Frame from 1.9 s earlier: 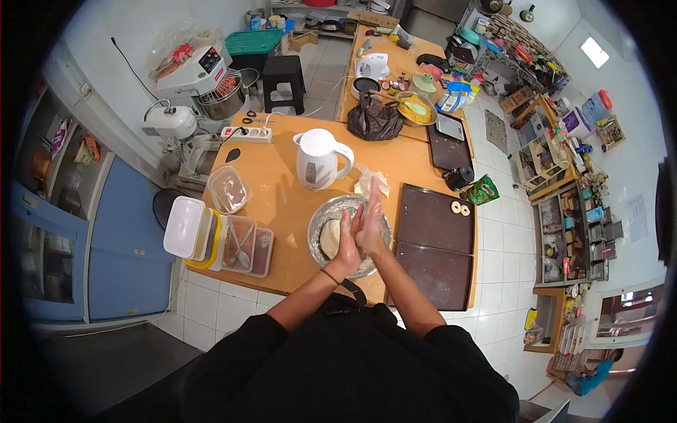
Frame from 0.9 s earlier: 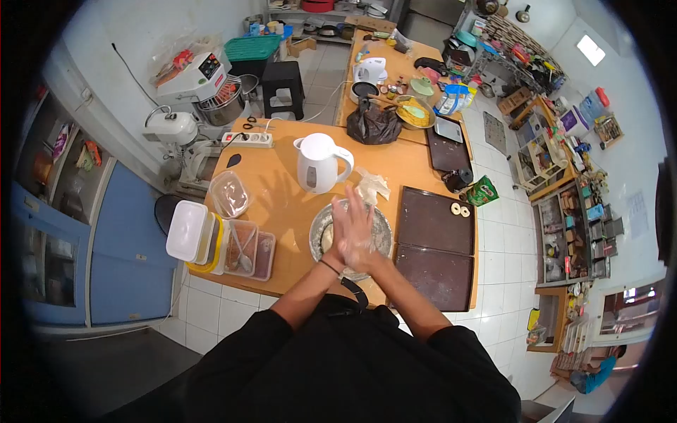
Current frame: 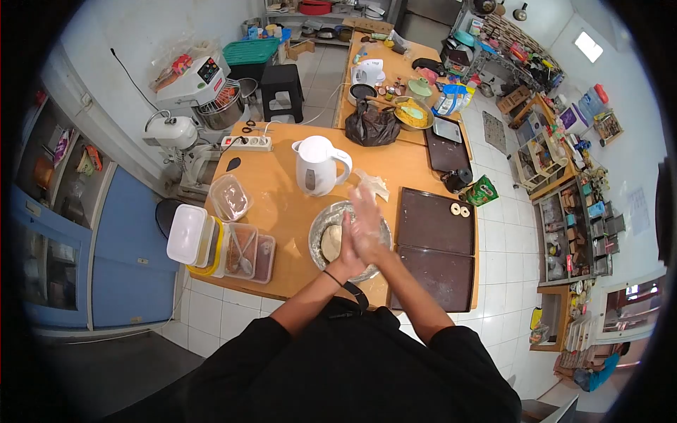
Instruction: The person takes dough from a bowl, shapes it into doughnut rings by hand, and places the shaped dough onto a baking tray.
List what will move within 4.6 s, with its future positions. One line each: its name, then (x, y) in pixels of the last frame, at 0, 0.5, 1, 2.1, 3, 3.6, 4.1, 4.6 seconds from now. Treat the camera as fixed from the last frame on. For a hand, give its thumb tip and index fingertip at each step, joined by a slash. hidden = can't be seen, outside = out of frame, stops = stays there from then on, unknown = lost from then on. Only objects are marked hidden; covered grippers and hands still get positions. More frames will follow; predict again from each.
small piece of doughnut dough: hidden hidden hidden hidden (344, 237) (346, 245) (355, 223) (355, 224)
left hand: (344, 211)/(369, 201) (321, 204)/(351, 195) (331, 210)/(363, 197) (318, 203)/(360, 190) (309, 202)/(350, 196) (313, 204)/(346, 202) (354, 225)/(355, 221) (352, 225)/(353, 222)
right hand: (344, 218)/(352, 187) (340, 224)/(346, 198) (338, 216)/(346, 190) (334, 202)/(336, 182) (351, 223)/(348, 204) (350, 238)/(349, 232) (362, 220)/(358, 218) (363, 221)/(358, 220)

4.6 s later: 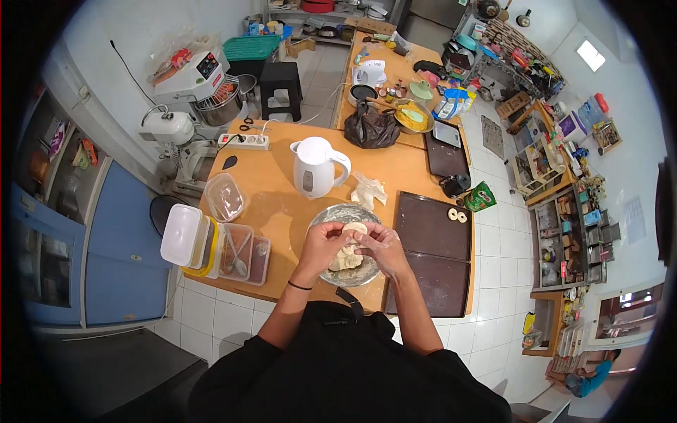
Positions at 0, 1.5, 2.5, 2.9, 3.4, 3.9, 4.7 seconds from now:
left hand: (351, 231)/(352, 228) (356, 236)/(354, 234) (353, 235)/(359, 234) (347, 231)/(359, 233) (345, 229)/(356, 233) (349, 233)/(358, 235) (337, 228)/(351, 229)

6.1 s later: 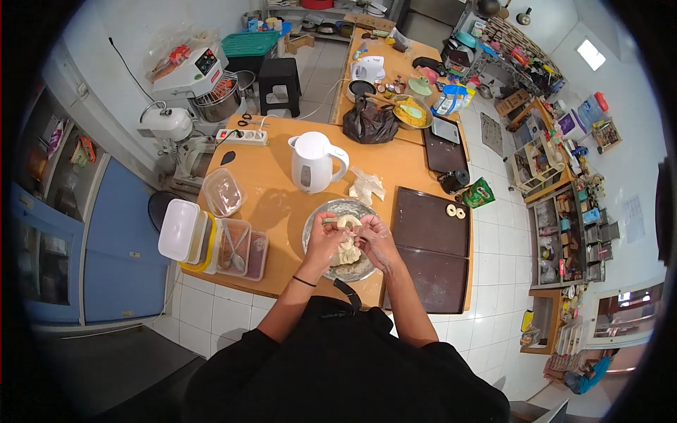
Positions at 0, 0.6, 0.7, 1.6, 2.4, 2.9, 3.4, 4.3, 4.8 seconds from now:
small piece of doughnut dough: (348, 223) (348, 229) (347, 229) (349, 226) (346, 230) (349, 239) (350, 238) (356, 234) (367, 222)
left hand: (346, 227)/(340, 213) (339, 226)/(341, 215) (339, 226)/(339, 214) (347, 231)/(346, 221) (336, 217)/(349, 218) (347, 226)/(352, 231) (345, 228)/(352, 228) (347, 227)/(354, 226) (361, 221)/(362, 214)
right hand: (357, 224)/(357, 218) (357, 227)/(354, 218) (355, 226)/(353, 219) (350, 225)/(352, 218) (358, 222)/(350, 217) (357, 224)/(351, 221) (359, 227)/(355, 224) (368, 226)/(363, 222) (380, 222)/(381, 214)

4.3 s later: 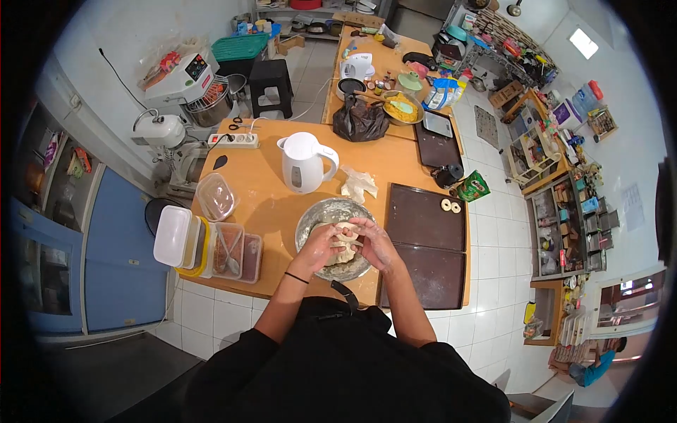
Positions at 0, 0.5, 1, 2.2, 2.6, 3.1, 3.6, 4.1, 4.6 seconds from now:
small piece of doughnut dough: (346, 233) (357, 221) (392, 211) (435, 204) stops
left hand: (337, 226)/(344, 225) (350, 220)/(352, 213) (388, 207)/(388, 203) (432, 200)/(431, 198) (432, 200)/(430, 197) (434, 199)/(432, 197) (433, 198)/(429, 193) (427, 200)/(425, 197) (389, 207)/(387, 202)
right hand: (357, 225)/(352, 220) (370, 220)/(371, 212) (398, 212)/(402, 206) (440, 203)/(442, 203) (441, 201)/(443, 201) (442, 200)/(445, 200) (442, 204)/(445, 203) (434, 205)/(439, 204) (401, 213)/(406, 207)

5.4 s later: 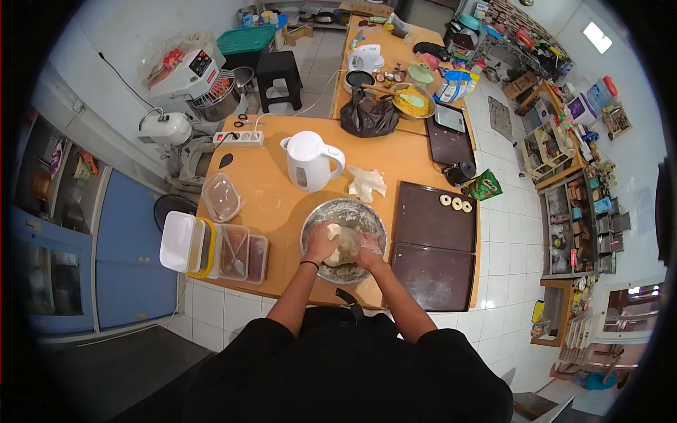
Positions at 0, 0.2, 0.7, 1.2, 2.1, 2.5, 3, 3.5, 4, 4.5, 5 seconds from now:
large lump of dough: (338, 244) (335, 241) (334, 242) (336, 246) (329, 250) (335, 257) (340, 260) (339, 250) stops
left hand: (337, 235)/(331, 221) (341, 253)/(333, 230) (332, 250)/(335, 231) (308, 234)/(295, 222) (306, 244)/(305, 234) (305, 246)/(306, 238) (306, 247)/(306, 237) (306, 247)/(307, 237) (305, 246)/(306, 236) (304, 247)/(304, 237) (304, 243)/(303, 232)
right hand: (351, 250)/(354, 233) (348, 257)/(352, 238) (341, 244)/(345, 234) (328, 240)/(334, 214) (323, 247)/(322, 230) (324, 260)/(324, 254) (333, 268)/(335, 265) (326, 251)/(328, 244) (321, 253)/(323, 266) (321, 247)/(331, 248) (337, 248)/(343, 232)

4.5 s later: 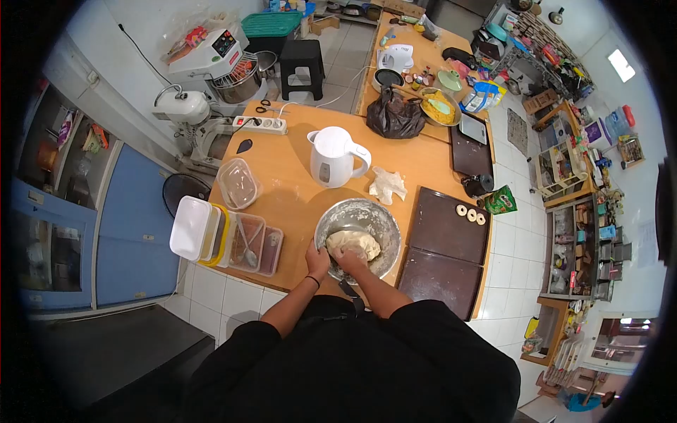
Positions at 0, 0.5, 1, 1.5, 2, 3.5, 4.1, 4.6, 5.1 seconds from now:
right hand: (337, 245)/(346, 247) (352, 247)/(359, 231) (344, 248)/(352, 235) (345, 248)/(355, 232) (349, 257)/(361, 226) (354, 260)/(360, 240) (364, 255)/(363, 233) (348, 254)/(362, 223) (365, 246)/(368, 241)

